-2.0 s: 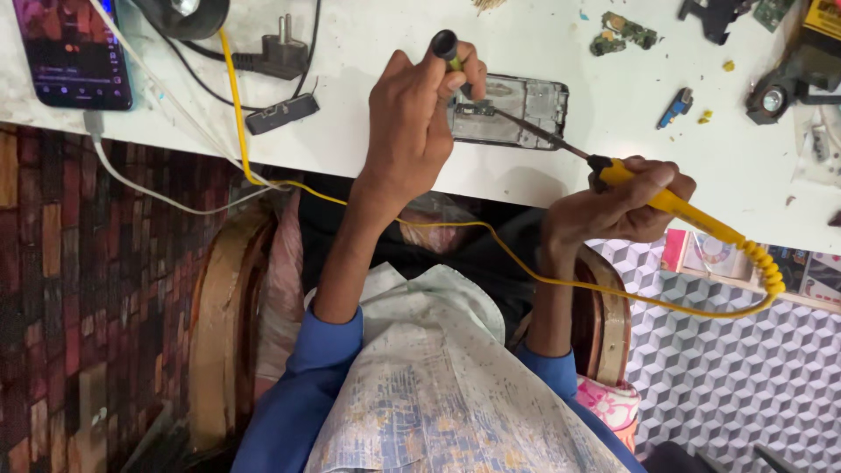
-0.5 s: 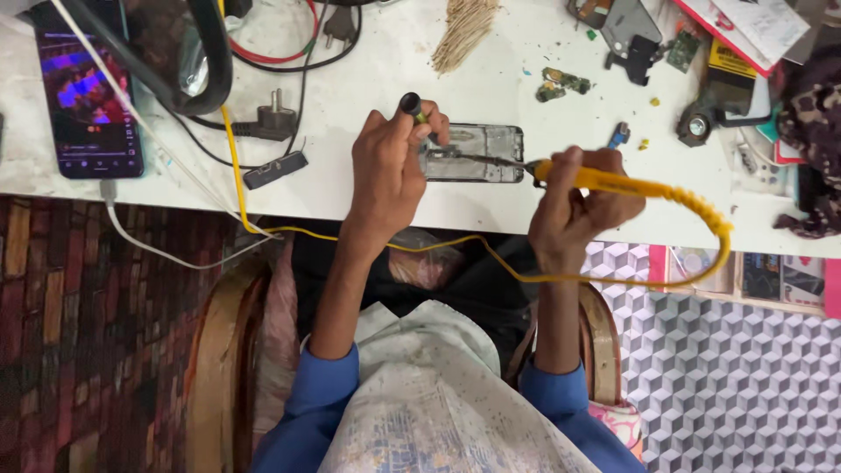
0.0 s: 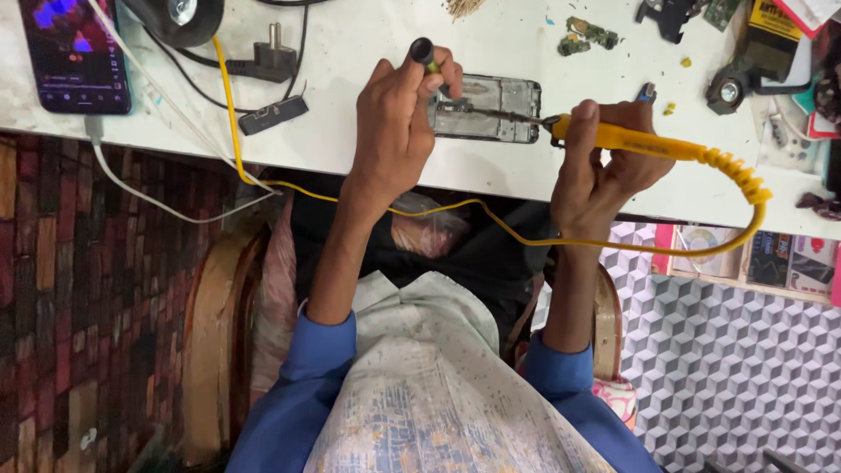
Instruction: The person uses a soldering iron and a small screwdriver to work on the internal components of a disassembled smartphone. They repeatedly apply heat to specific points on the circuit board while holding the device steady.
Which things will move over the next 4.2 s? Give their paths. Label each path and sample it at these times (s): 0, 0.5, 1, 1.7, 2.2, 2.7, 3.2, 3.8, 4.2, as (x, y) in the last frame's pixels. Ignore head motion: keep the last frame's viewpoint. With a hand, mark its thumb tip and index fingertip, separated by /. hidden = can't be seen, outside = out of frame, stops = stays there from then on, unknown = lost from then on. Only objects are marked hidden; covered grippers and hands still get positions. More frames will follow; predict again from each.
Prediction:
yellow soldering iron: (586, 133) (587, 131) (577, 98) (641, 130) (586, 62) (595, 61) (610, 61) (635, 88) (572, 68)
left hand: (429, 70)/(447, 77) (426, 72)/(448, 68) (429, 61)/(452, 48) (421, 70)/(442, 66) (417, 71)/(435, 74) (423, 67)/(443, 68) (435, 64)/(451, 62) (438, 75)/(453, 86) (422, 76)/(440, 80)
right hand: (587, 104)/(581, 134) (593, 87)/(583, 126) (574, 73)/(559, 102) (665, 123)/(651, 125) (588, 47)/(594, 54) (593, 39)/(603, 68) (599, 41)/(603, 50) (595, 61)/(584, 70) (563, 50)/(570, 60)

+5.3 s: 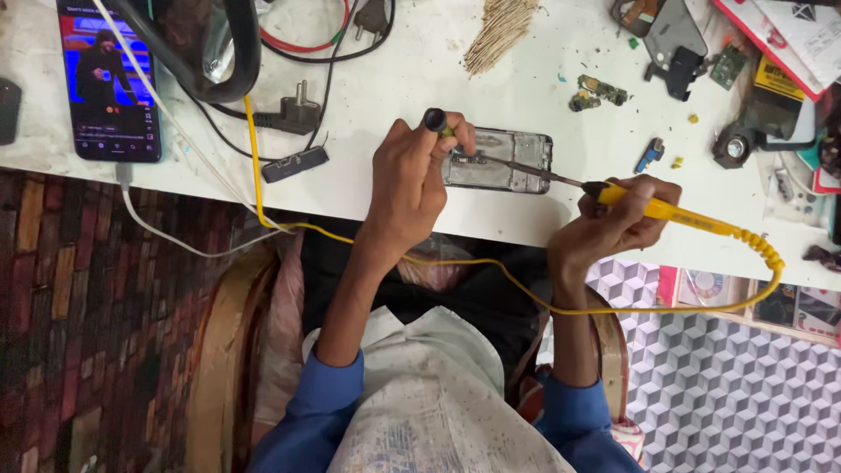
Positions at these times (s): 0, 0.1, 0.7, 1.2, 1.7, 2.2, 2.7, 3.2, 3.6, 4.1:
yellow soldering iron: (624, 198) (624, 195) (624, 195) (621, 188) (623, 192) (623, 189) (630, 191) (629, 196) (630, 195) (599, 192)
right hand: (659, 183)/(631, 191) (656, 182)/(627, 187) (654, 186)/(627, 193) (650, 175)/(626, 183) (649, 178)/(624, 187) (650, 176)/(624, 185) (654, 179)/(629, 185) (654, 185)/(629, 191) (658, 184)/(631, 190) (605, 167)/(598, 172)

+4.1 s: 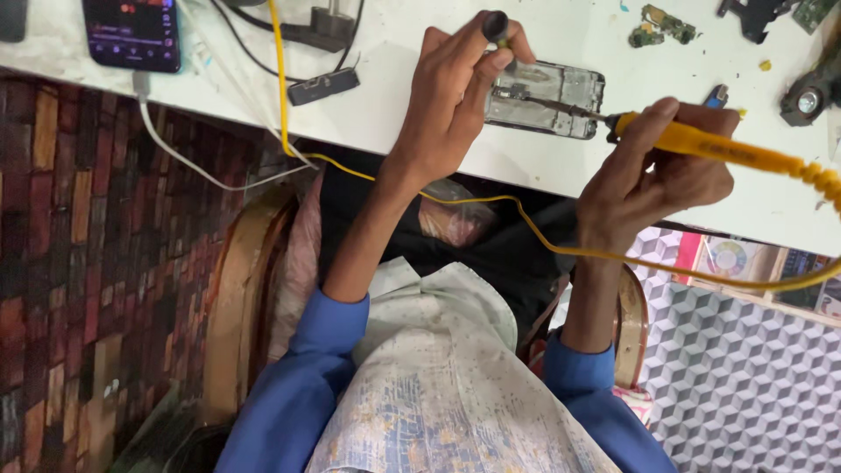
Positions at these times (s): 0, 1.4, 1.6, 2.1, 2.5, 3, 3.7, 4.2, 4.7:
yellow soldering iron: (657, 133) (683, 93) (686, 88) (680, 105) (679, 105) (680, 110) (680, 110) (684, 122) (744, 109)
small black and green screwdriver: (501, 42) (478, 51) (479, 47) (484, 49) (523, 64) (521, 51) (525, 62) (518, 52) (494, 47)
left hand: (505, 51)/(522, 39) (449, 73)/(476, 91) (443, 85)/(476, 93) (481, 53)/(481, 56) (522, 67)/(540, 42) (526, 49)/(542, 39) (503, 67)/(542, 48) (504, 64)/(540, 15) (491, 51)/(514, 42)
right hand: (671, 101)/(656, 112) (675, 64)/(662, 93) (676, 60)/(665, 88) (681, 69)/(659, 102) (679, 72)/(660, 100) (674, 80)/(657, 106) (681, 79)/(667, 98) (690, 93)/(668, 113) (760, 108)/(751, 96)

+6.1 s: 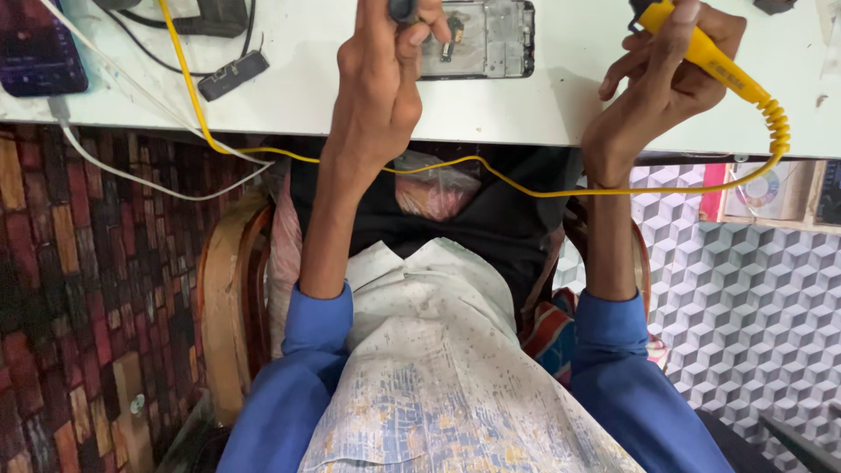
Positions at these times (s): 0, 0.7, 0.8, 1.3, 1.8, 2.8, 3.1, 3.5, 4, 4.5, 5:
yellow soldering iron: (677, 32) (680, 39) (682, 37) (677, 36) (647, 2) outside outside outside (689, 73) (680, 39) (665, 49)
small black and green screwdriver: (413, 13) (407, 25) (406, 27) (402, 36) (391, 16) (371, 11) (371, 10) outside outside outside outside
small phone circuit board: (451, 37) (464, 55) (462, 50) (434, 61) (429, 58) (433, 52) stops
left hand: (413, 19)/outside (450, 9)/(456, 31) (450, 13)/(469, 18) (385, 24)/(411, 11) (394, 16)/(417, 18) (365, 0)/(396, 8) (361, 5)/(395, 6) outside outside outside (418, 1)/outside
right hand: (691, 19)/(678, 21) (692, 25)/(679, 29) (694, 25)/(679, 33) (698, 21)/(672, 40) outside outside outside outside (709, 88)/(686, 49) (712, 15)/(672, 34) (694, 26)/(662, 41)

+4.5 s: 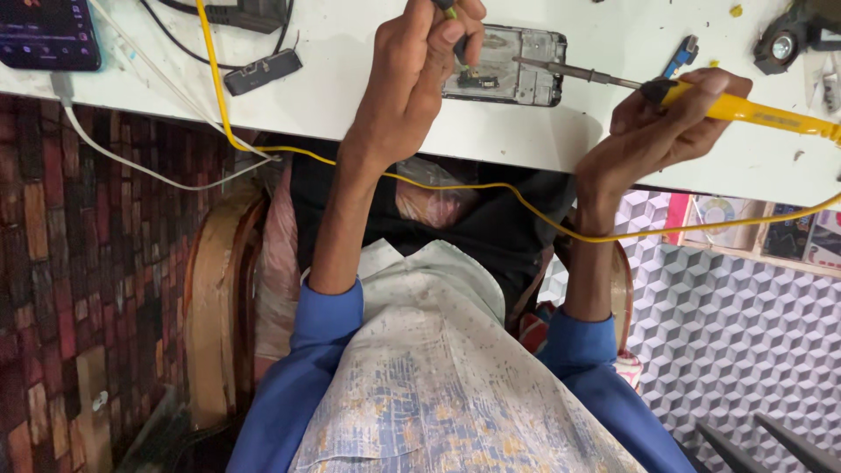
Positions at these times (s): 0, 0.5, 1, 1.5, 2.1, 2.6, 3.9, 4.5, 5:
yellow soldering iron: (694, 99) (681, 107) (664, 106) (667, 104) (665, 105) (667, 106) (669, 97) (658, 97) (588, 64)
small black and green screwdriver: (452, 16) (463, 25) (467, 27) (468, 54) (468, 57) (468, 57) hidden hidden hidden
left hand: (456, 21)/(473, 15) (469, 36)/outside (465, 33)/(486, 11) (463, 33)/(472, 39) (467, 28)/(471, 42) (467, 29)/(468, 52) (475, 25)/(468, 57) (469, 35)/(465, 63) (454, 48)/(446, 71)
right hand: (726, 84)/(685, 92) (711, 92)/(676, 97) (695, 96)/(660, 96) (697, 93)/(659, 94) (695, 92)/(660, 95) (697, 99)/(662, 96) (694, 88)/(665, 91) (684, 81)/(657, 88) (653, 47)/(649, 62)

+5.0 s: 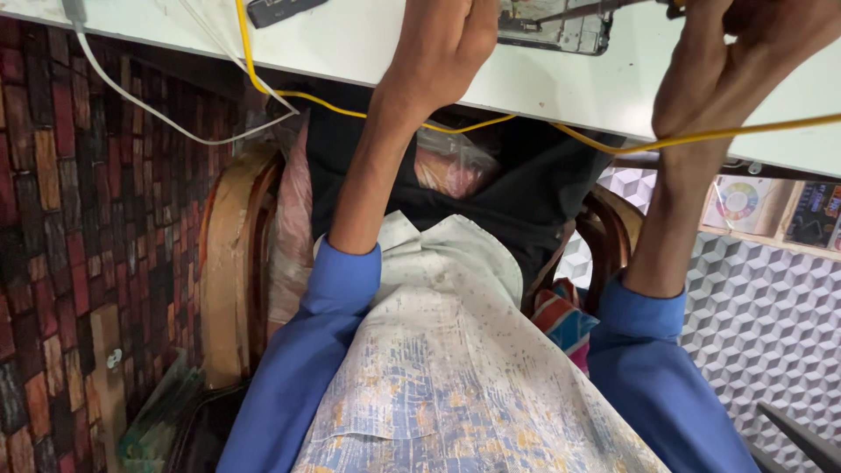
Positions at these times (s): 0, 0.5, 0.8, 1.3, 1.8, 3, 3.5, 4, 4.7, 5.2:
yellow soldering iron: (644, 3) (727, 5) outside outside outside outside outside outside outside outside
left hand: outside/(485, 12) outside outside outside outside outside outside outside outside outside
right hand: outside (743, 12)/(720, 27) outside outside outside outside outside outside outside outside

